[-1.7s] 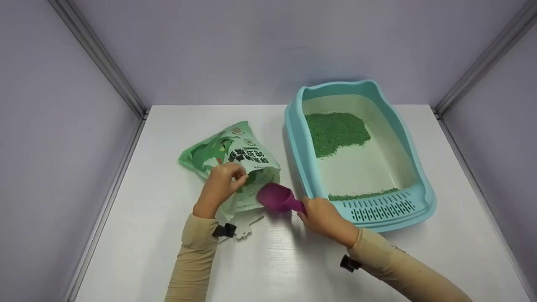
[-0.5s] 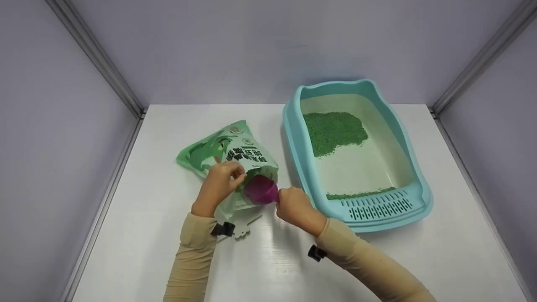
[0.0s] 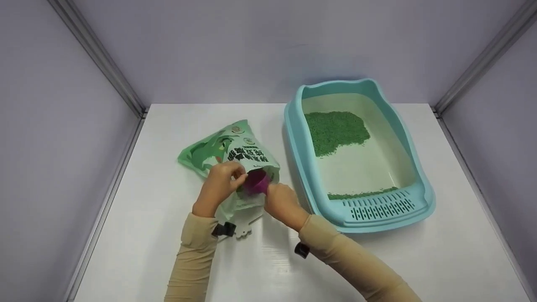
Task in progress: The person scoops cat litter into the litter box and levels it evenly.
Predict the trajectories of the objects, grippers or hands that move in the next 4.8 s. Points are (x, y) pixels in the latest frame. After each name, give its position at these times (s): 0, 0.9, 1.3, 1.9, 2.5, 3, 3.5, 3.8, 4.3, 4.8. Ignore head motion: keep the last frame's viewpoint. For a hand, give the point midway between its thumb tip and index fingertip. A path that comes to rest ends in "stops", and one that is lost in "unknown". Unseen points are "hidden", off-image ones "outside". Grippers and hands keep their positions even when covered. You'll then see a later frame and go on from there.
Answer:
purple plastic scoop: (258, 182) (256, 182) (258, 184) (260, 185) (264, 191) (269, 197) (269, 199) stops
right hand: (272, 196) (266, 196) (272, 203) (272, 204) (280, 212) (290, 223) (291, 225) (292, 226) stops

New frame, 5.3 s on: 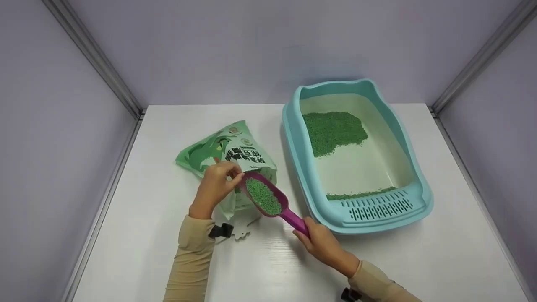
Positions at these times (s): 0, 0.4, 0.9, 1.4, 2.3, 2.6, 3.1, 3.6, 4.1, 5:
purple plastic scoop: (272, 201) (275, 200) (277, 200) (280, 199) (292, 189) (297, 185) (310, 178) (316, 175) (326, 169) (344, 161)
right hand: (299, 228) (302, 228) (306, 229) (311, 227) (322, 219) (327, 216) (337, 209) (341, 207) (350, 202) (366, 192)

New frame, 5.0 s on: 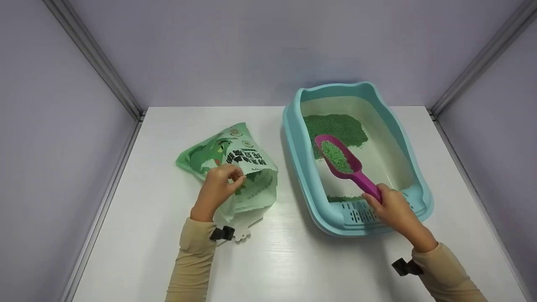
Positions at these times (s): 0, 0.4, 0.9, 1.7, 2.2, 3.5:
purple plastic scoop: (345, 164) (356, 160) (365, 160) (380, 156) (383, 158) (380, 155)
right hand: (367, 194) (377, 190) (385, 186) (395, 179) (399, 175) (393, 162)

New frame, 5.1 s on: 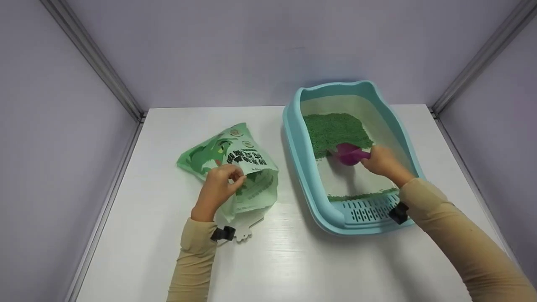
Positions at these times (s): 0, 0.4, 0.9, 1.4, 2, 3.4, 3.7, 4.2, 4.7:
purple plastic scoop: (351, 154) (361, 150) (369, 151) (365, 155) (358, 160) (351, 165) (348, 165) (343, 167) (332, 172)
right hand: (367, 161) (376, 158) (382, 162) (382, 167) (378, 175) (377, 184) (374, 186) (372, 189) (362, 195)

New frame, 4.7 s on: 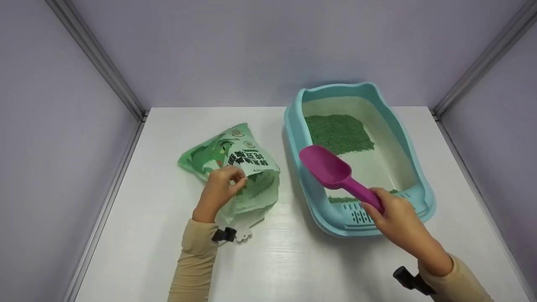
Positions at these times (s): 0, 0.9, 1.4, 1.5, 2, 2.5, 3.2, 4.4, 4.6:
purple plastic scoop: (334, 174) (289, 200) (280, 199) (279, 199) (277, 198) (272, 190) (265, 182) (269, 199) (271, 201)
right hand: (363, 197) (319, 216) (307, 217) (306, 217) (300, 214) (291, 207) (278, 197) (292, 225) (295, 227)

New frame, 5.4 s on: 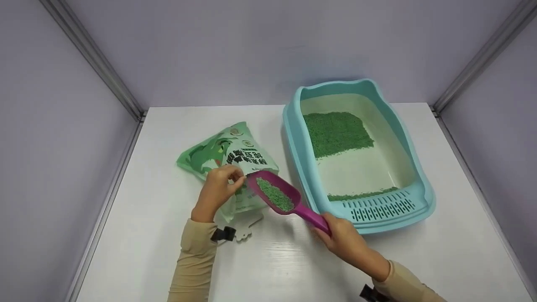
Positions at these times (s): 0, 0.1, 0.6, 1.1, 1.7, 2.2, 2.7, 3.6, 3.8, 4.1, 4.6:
purple plastic scoop: (282, 198) (287, 197) (310, 184) (333, 170) (358, 158) (360, 159) (363, 159) (381, 146) (379, 144) (377, 140) (371, 143)
right hand: (317, 224) (320, 224) (340, 214) (361, 200) (381, 185) (380, 179) (379, 170) (395, 155) (394, 155) (393, 157) (379, 161)

